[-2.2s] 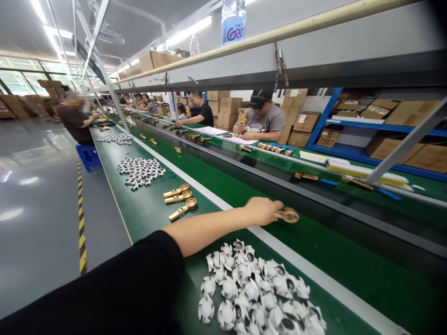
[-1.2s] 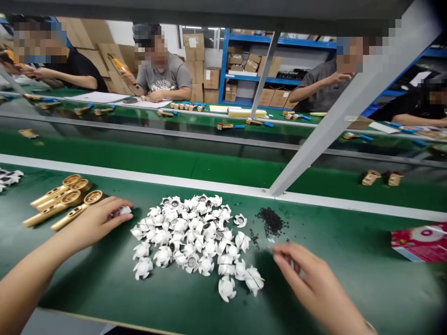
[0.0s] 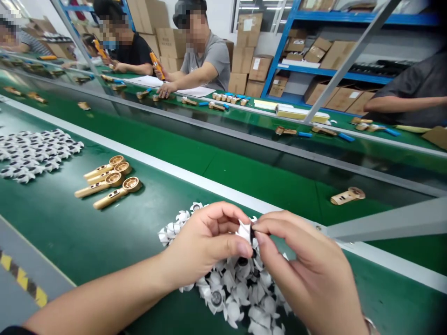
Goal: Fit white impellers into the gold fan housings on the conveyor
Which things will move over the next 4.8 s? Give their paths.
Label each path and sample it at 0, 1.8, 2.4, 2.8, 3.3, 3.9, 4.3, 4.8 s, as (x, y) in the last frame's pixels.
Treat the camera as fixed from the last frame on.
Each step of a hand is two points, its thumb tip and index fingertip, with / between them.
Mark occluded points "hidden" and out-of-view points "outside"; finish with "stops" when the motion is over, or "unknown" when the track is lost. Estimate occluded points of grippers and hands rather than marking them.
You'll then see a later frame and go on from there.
gold fan housing: (347, 195) (287, 173) (241, 219) (233, 221) (230, 221) (286, 188) (258, 184) (258, 184)
white impeller: (245, 232) (217, 197) (231, 214) (229, 214) (226, 215) hidden hidden hidden
white impeller: hidden hidden hidden hidden hidden (198, 212) (208, 214) (223, 217)
left hand: (257, 251)/(250, 224) (224, 206)/(214, 193) (237, 233)/(230, 208) (238, 230)/(230, 209) (236, 231)/(233, 214) (210, 223)/(214, 205) (211, 219)/(214, 211) (229, 230)/(219, 213)
right hand: (258, 236)/(253, 240) (279, 176)/(282, 179) (243, 229)/(240, 225) (242, 232)/(235, 223) (252, 241)/(239, 211) (290, 199)/(295, 190) (312, 274)/(303, 270) (286, 243)/(285, 256)

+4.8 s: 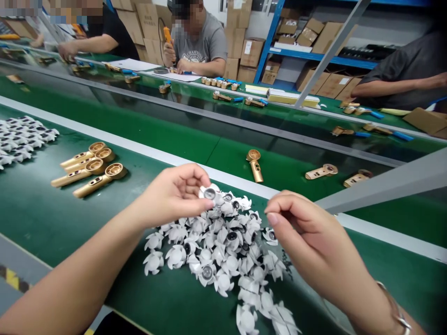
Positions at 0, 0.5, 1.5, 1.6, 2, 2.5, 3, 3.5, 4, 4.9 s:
gold fan housing: (321, 172) (321, 172) (284, 152) (270, 152) (214, 182) (188, 185) (182, 184) (236, 155) (190, 149) (190, 149)
white impeller: (209, 194) (222, 208) (199, 175) (199, 174) (210, 186) (210, 189) (215, 188) hidden hidden hidden
white impeller: hidden hidden hidden hidden hidden hidden hidden hidden (180, 186) (217, 203)
left hand: (215, 205)/(206, 191) (230, 224)/(227, 202) (206, 177)/(203, 170) (205, 177)/(203, 169) (217, 202)/(209, 178) (218, 205)/(210, 182) (217, 198)/(211, 184) (185, 183)/(189, 175) (187, 189)/(188, 181) (227, 212)/(227, 195)
right hand: (271, 214)/(270, 226) (237, 209)/(233, 214) (273, 149)/(278, 148) (266, 153)/(272, 149) (230, 205)/(235, 202) (229, 212)/(235, 216) (231, 214)/(232, 214) (250, 167)/(258, 166) (300, 208)/(295, 214) (280, 216)/(281, 224)

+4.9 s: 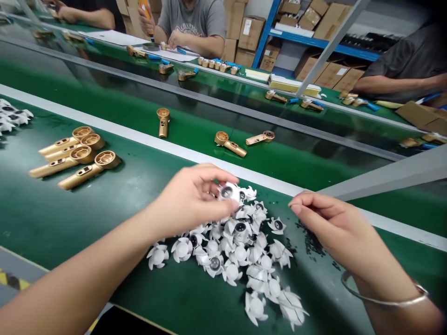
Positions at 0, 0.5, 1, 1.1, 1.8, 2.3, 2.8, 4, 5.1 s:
gold fan housing: (260, 138) (260, 138) (260, 138) (260, 138) (252, 142) (259, 187) (263, 185) (278, 163) (247, 146)
white impeller: (228, 193) (243, 215) (235, 208) (234, 200) (204, 160) (226, 188) (220, 188) (260, 164) hidden
left hand: (242, 202)/(238, 184) (250, 234)/(250, 202) (244, 226)/(241, 201) (239, 217)/(234, 192) (215, 169)/(206, 150) (236, 214)/(230, 164) (233, 207)/(224, 150) (205, 154)/(205, 153) (198, 177)/(198, 169)
right hand: (292, 206)/(291, 213) (255, 219)/(253, 223) (260, 231)/(240, 220) (258, 194)/(242, 178) (248, 142)/(258, 120) (244, 202)/(243, 160) (240, 204)/(237, 166) (253, 164)/(260, 156) (294, 218)/(294, 226)

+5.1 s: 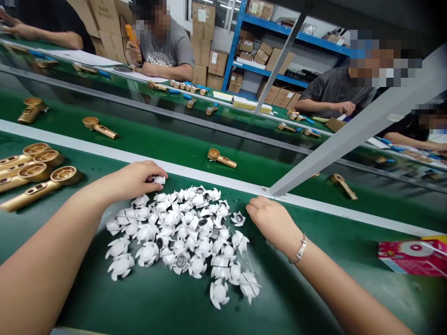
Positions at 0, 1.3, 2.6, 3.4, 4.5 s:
gold fan housing: (40, 189) (40, 189) hidden (208, 159) (109, 132)
white impeller: (159, 180) (6, 230) (25, 250) hidden hidden
left hand: (165, 185)/(166, 179) outside/(9, 225) (46, 273)/(19, 224) (131, 200)/(153, 184) (168, 178)/(165, 167)
right hand: (252, 211)/(253, 218) (68, 201)/(63, 188) (110, 240)/(55, 225) (220, 161)/(226, 159) (252, 224)/(251, 231)

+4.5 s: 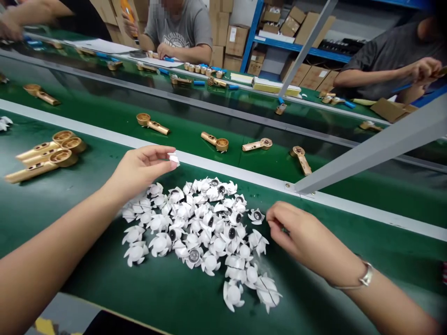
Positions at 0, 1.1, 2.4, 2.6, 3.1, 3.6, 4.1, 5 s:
gold fan housing: (257, 144) (257, 144) (208, 131) (210, 131) (204, 197) (204, 196) (200, 204) (195, 194)
white impeller: (173, 159) (193, 189) (178, 176) (159, 165) (178, 187) (183, 193) (177, 201) (186, 204)
left hand: (181, 167)/(179, 154) (193, 196)/(195, 178) (177, 175)/(181, 167) (160, 166)/(164, 155) (178, 201)/(183, 177) (181, 202)/(190, 177) (178, 217)/(186, 188) (192, 219)/(194, 193)
right hand: (274, 224)/(273, 232) (273, 226)/(272, 232) (209, 128)/(210, 120) (213, 135)/(212, 120) (202, 210)/(193, 174) (204, 210)/(193, 172) (202, 216)/(187, 185) (190, 218)/(179, 175)

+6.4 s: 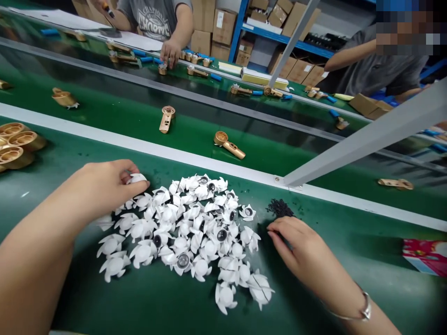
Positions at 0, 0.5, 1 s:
white impeller: (137, 179) (141, 167) (186, 212)
left hand: (150, 177)/(135, 179) (151, 172)/(137, 169) (188, 232)/(190, 198)
right hand: (275, 234)/(269, 233) (272, 236)/(270, 245) (227, 221)/(222, 231)

